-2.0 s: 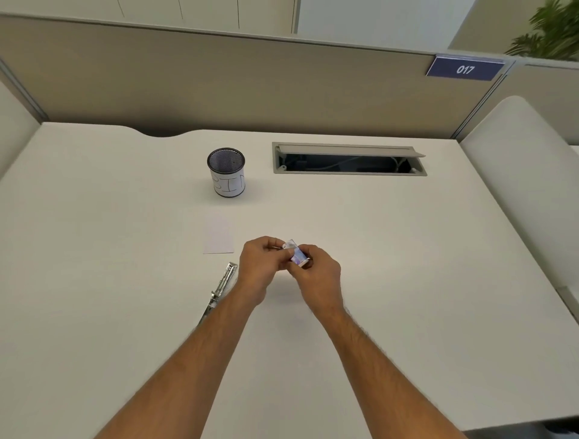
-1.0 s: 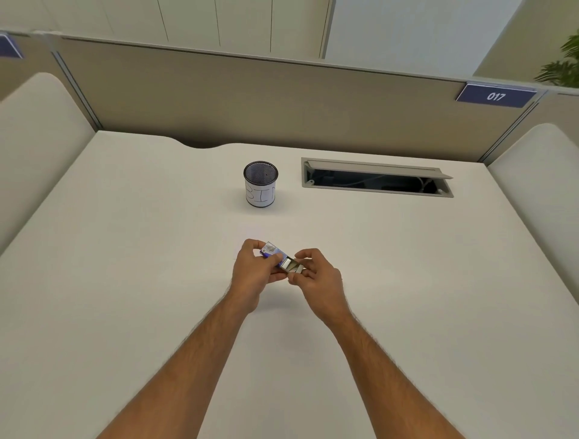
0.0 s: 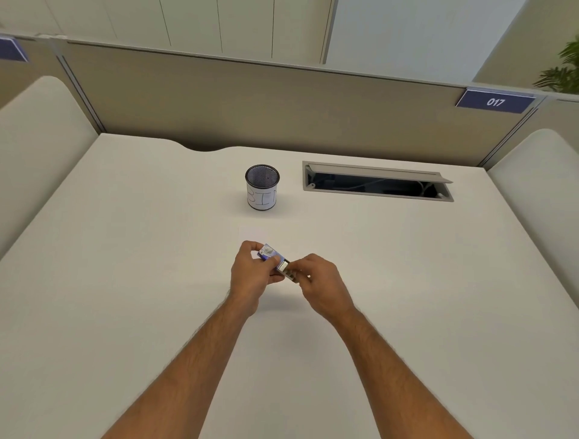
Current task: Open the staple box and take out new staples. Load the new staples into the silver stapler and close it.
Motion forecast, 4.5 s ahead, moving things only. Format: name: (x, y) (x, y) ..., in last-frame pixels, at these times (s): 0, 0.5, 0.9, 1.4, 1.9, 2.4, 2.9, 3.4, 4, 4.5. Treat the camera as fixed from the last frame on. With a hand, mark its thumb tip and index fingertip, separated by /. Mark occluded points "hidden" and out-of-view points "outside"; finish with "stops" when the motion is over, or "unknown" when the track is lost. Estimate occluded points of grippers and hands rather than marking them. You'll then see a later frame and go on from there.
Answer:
small blue staple box: (273, 257) (274, 258) (275, 257) (279, 254) (287, 254) (295, 255) (335, 254) (375, 259) (384, 259) (383, 260)
strip of staples: (284, 267) (286, 270) hidden hidden hidden hidden hidden hidden hidden (341, 266)
left hand: (277, 258)/(267, 250) (279, 260)/(270, 252) (277, 256)/(268, 247) (281, 251)/(272, 242) (285, 253)/(282, 243) (294, 256)/(292, 243) (310, 260)/(315, 252) (319, 254)/(325, 251) (324, 256)/(331, 255) (319, 269)/(318, 265)
right hand: (300, 273)/(286, 269) (299, 273)/(290, 272) (318, 257)/(315, 252) (302, 273)/(297, 270) (297, 260)/(292, 265) (301, 264)/(302, 255) (333, 259)/(339, 253) (372, 264)/(374, 273) (379, 264)/(387, 270) (351, 249)/(340, 255)

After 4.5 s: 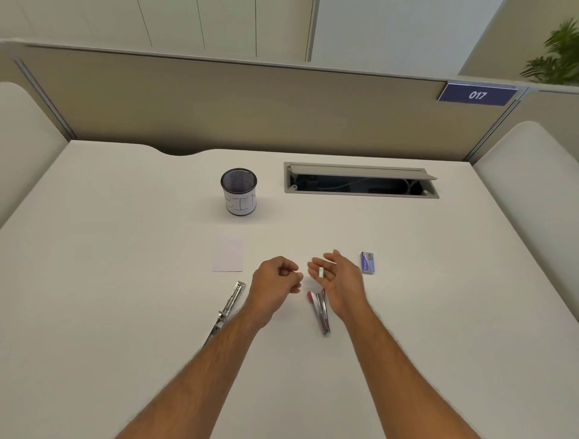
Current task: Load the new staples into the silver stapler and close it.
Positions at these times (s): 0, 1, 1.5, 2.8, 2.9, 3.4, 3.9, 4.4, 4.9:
strip of staples: (321, 272) (253, 293) (248, 288) hidden hidden hidden hidden hidden hidden
silver stapler: (224, 313) (215, 320) (211, 323) (211, 323) (212, 324) (213, 325) (212, 324) (213, 323) (217, 320)
left hand: (297, 278)/(296, 273) (243, 290)/(248, 300) (226, 286)/(232, 293) (217, 330)/(216, 330) (216, 330)/(216, 330) (214, 333)/(215, 333) (217, 327)/(216, 330) (217, 323)/(217, 327) (220, 323)/(219, 326)
right hand: (331, 254)/(321, 260) (250, 298)/(246, 284) (242, 292)/(244, 285) (229, 312)/(229, 307) (234, 312)/(226, 310) (247, 312)/(231, 300) (229, 324)/(216, 312) (224, 309)/(224, 314) (239, 304)/(240, 313)

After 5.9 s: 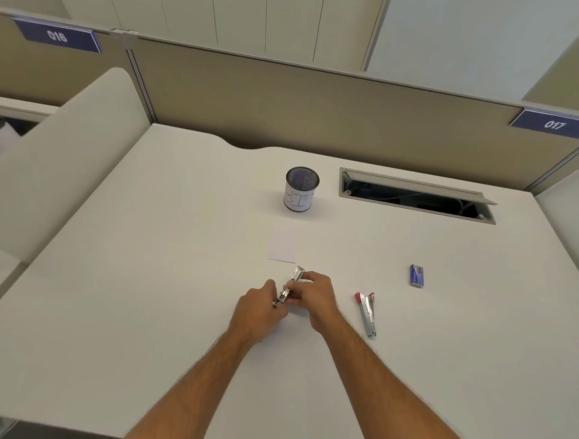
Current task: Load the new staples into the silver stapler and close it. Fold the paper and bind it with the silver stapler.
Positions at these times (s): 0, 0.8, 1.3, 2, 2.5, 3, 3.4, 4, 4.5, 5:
silver stapler: (283, 293) (298, 273) (292, 277) (292, 279) (290, 282) (274, 284) (275, 291) stops
left hand: (279, 306)/(272, 302) (282, 274)/(286, 250) (280, 287)/(288, 265) (281, 288)/(286, 270) (266, 271)/(275, 260) (252, 256)/(262, 251) (254, 250)/(260, 246) (285, 250)/(277, 222) (290, 251)/(283, 222) (278, 242)/(279, 226)
right hand: (289, 288)/(291, 284) (285, 283)/(289, 259) (300, 284)/(291, 272) (299, 285)/(294, 275) (287, 286)/(297, 288) (267, 284)/(278, 289) (286, 252)/(296, 258) (288, 255)/(299, 255) stops

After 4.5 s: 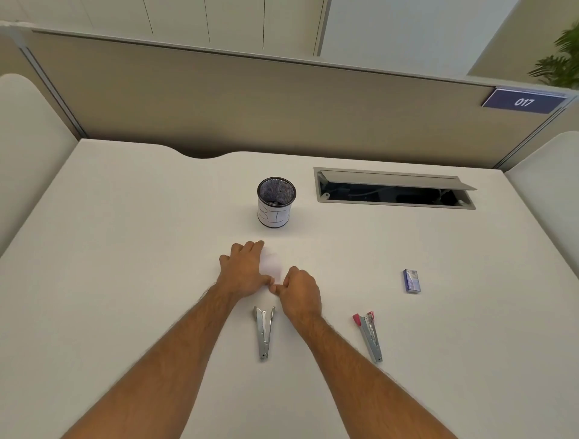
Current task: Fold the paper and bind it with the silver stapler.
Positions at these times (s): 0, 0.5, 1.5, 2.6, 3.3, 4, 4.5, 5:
small white paper: (270, 266) (268, 268) (298, 284) (298, 294) (297, 292) (298, 292) (296, 282) (290, 282)
left hand: (275, 278)/(261, 243) (259, 272)/(258, 253) (286, 288)/(271, 269) (293, 291)/(298, 278) (289, 286)/(292, 277) (288, 285)/(291, 276) (294, 292)/(285, 271) (285, 300)/(283, 285)
right hand: (272, 284)/(287, 285) (273, 284)/(287, 284) (311, 309)/(295, 291) (303, 291)/(307, 301) (303, 299)/(305, 284) (299, 304)/(301, 292) (302, 297)/(304, 288) (309, 291)/(308, 283)

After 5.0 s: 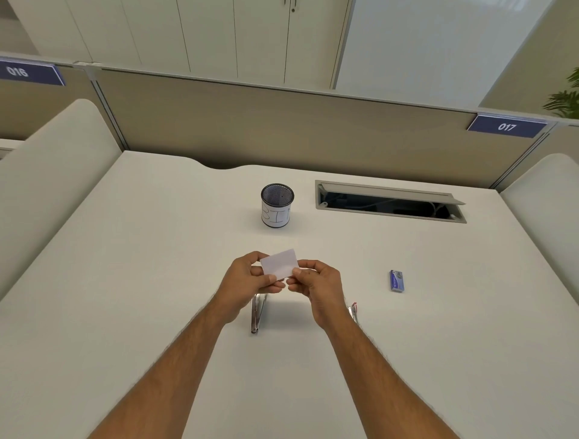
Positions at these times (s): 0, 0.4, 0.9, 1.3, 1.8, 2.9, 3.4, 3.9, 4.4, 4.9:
silver stapler: (258, 313) (258, 313) (258, 313) (252, 296) (267, 288) (279, 286) (282, 288) (285, 292) (281, 283) (270, 296)
small white paper: (280, 264) (270, 275) (241, 270) (231, 270) (242, 268) (267, 274) (270, 275) (272, 272) (273, 268) (254, 257)
left hand: (274, 279)/(274, 267) (264, 271)/(265, 266) (233, 269)/(233, 272) (223, 269)/(222, 273) (235, 269)/(234, 271) (262, 273)/(263, 275) (269, 261)/(272, 274) (274, 269)/(266, 283) (262, 272)/(264, 274) (246, 264)/(246, 264)
right hand: (296, 273)/(296, 268) (291, 273)/(293, 264) (258, 286)/(279, 291) (254, 289)/(266, 291) (262, 273)/(265, 273) (267, 272)/(274, 287) (269, 273)/(273, 286) (273, 276)/(274, 285) (274, 268)/(271, 280) (265, 278)/(278, 278)

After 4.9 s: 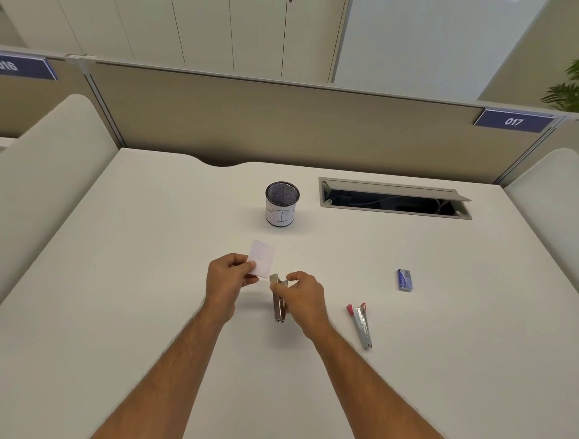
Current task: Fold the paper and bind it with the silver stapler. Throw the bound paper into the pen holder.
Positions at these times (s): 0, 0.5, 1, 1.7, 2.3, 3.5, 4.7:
silver stapler: (279, 299) (264, 311) (267, 316) stops
small white paper: (261, 259) (248, 255) (254, 255) (284, 259) (301, 261) (293, 258) (281, 194)
left hand: (252, 266)/(253, 266) (238, 262)/(239, 261) (243, 260)/(244, 260) (295, 257)/(290, 260) (287, 263)/(290, 258) (280, 257)/(284, 251) (263, 213)/(265, 210)
right hand: (273, 280)/(286, 280) (264, 295)/(273, 291) (260, 288)/(281, 279) (297, 255)/(294, 262) (299, 258)/(302, 252) (306, 255)/(305, 250) (292, 190)/(288, 190)

